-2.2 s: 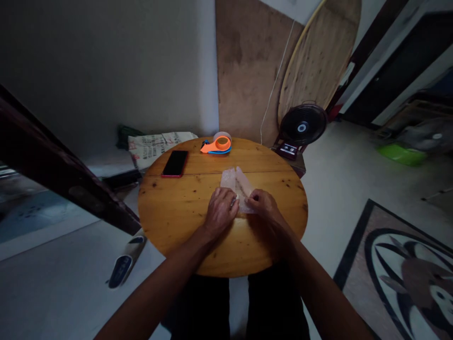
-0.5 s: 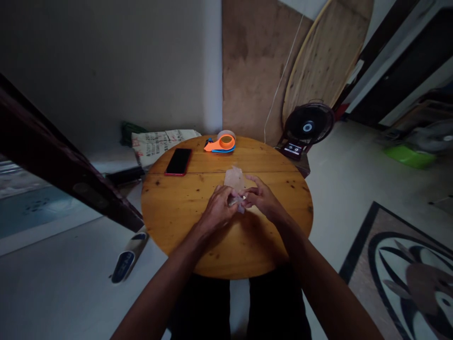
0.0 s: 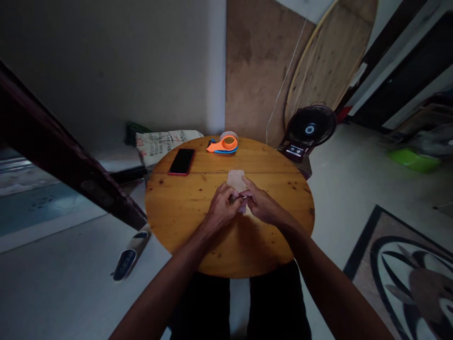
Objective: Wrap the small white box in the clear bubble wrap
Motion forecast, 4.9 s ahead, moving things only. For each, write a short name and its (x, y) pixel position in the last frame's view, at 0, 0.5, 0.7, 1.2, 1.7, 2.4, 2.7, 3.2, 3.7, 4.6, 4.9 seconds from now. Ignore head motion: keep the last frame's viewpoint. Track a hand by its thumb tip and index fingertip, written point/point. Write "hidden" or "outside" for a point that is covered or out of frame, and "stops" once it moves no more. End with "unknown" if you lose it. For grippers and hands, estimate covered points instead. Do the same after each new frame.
clear bubble wrap sheet: (237, 186) (237, 187) (237, 186) (237, 186) (237, 186) (237, 184) (240, 188) (240, 203) (236, 206) (236, 199) (237, 196)
left hand: (240, 199)/(238, 200) (236, 200)/(237, 203) (235, 201)/(240, 199) (236, 201)/(242, 200) (237, 203)/(242, 200) (236, 202)/(242, 195) (236, 202)/(234, 193) (234, 202)/(234, 193) (227, 213)/(235, 203) (241, 194)/(241, 188) (240, 197)/(239, 187)
right hand: (246, 202)/(239, 179) (248, 198)/(243, 197) (243, 200)/(235, 199) (245, 186)/(245, 189) (234, 178)/(240, 179) (237, 177)/(241, 177) (239, 184)/(243, 184) (247, 203)/(240, 200) (246, 213)/(238, 210) (239, 193)/(236, 192) (244, 195)/(237, 190)

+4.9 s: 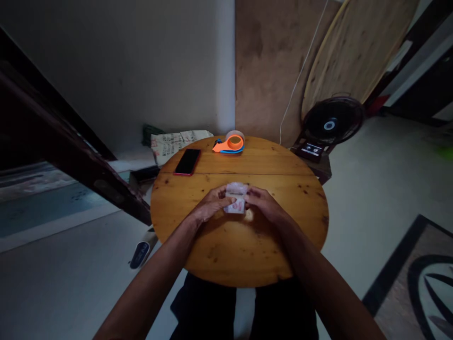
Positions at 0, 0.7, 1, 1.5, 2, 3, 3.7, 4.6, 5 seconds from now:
left hand: (238, 200)/(240, 189) (236, 199)/(236, 193) (236, 197)/(233, 187) (235, 196)/(235, 194) (233, 195)/(235, 189) (234, 191)/(236, 188) (234, 191)/(235, 187) (234, 194)/(231, 178) (234, 193)/(230, 174)

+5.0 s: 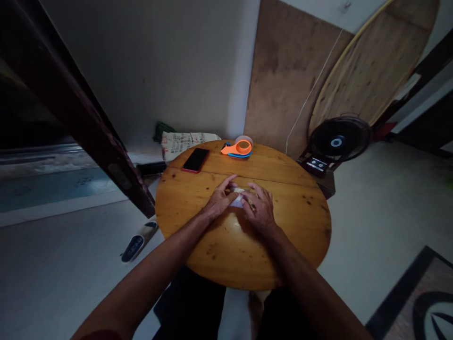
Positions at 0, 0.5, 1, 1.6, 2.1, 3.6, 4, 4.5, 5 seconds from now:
left hand: (240, 194)/(237, 176) (238, 194)/(237, 178) (241, 196)/(238, 178) (242, 195)/(241, 180) (243, 195)/(243, 183) (240, 192)/(244, 194) (240, 192)/(244, 193) (239, 196)/(240, 182) (239, 194)/(236, 176)
right hand: (244, 200)/(242, 193) (243, 200)/(239, 193) (246, 197)/(249, 185) (249, 193)/(244, 192) (246, 197)/(241, 194) (244, 199)/(243, 197) (244, 201)/(241, 196) (245, 202)/(245, 190) (250, 197)/(251, 191)

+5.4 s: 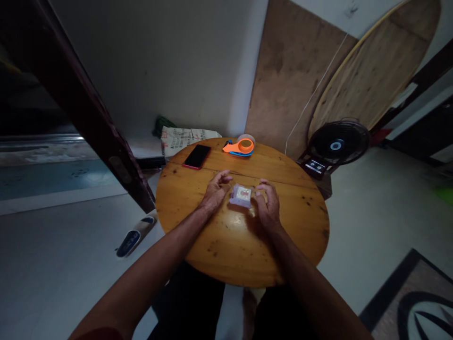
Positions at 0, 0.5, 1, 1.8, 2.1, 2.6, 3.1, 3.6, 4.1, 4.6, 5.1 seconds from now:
left hand: (231, 187)/(230, 172) (233, 188)/(232, 178) (238, 189)/(235, 185) (241, 192)/(236, 195) (241, 192)/(236, 195) (242, 192)/(235, 196) (240, 195)/(235, 196) stops
right hand: (260, 193)/(256, 189) (259, 192)/(256, 187) (258, 192)/(258, 185) (248, 182)/(246, 184) (247, 190)/(245, 195) (244, 199)/(239, 200) (248, 188)/(247, 183) (246, 190)/(244, 183) (244, 188)/(243, 183) (248, 192)/(245, 182) (245, 194)/(242, 182)

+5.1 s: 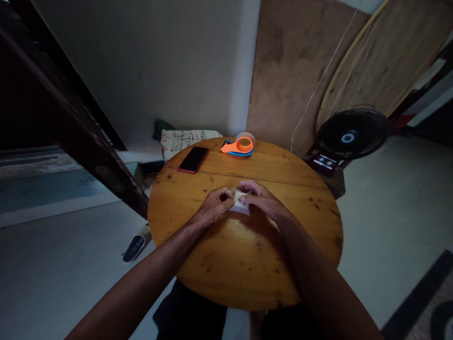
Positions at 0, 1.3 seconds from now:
right hand: (242, 200)/(239, 186) (246, 189)/(247, 184)

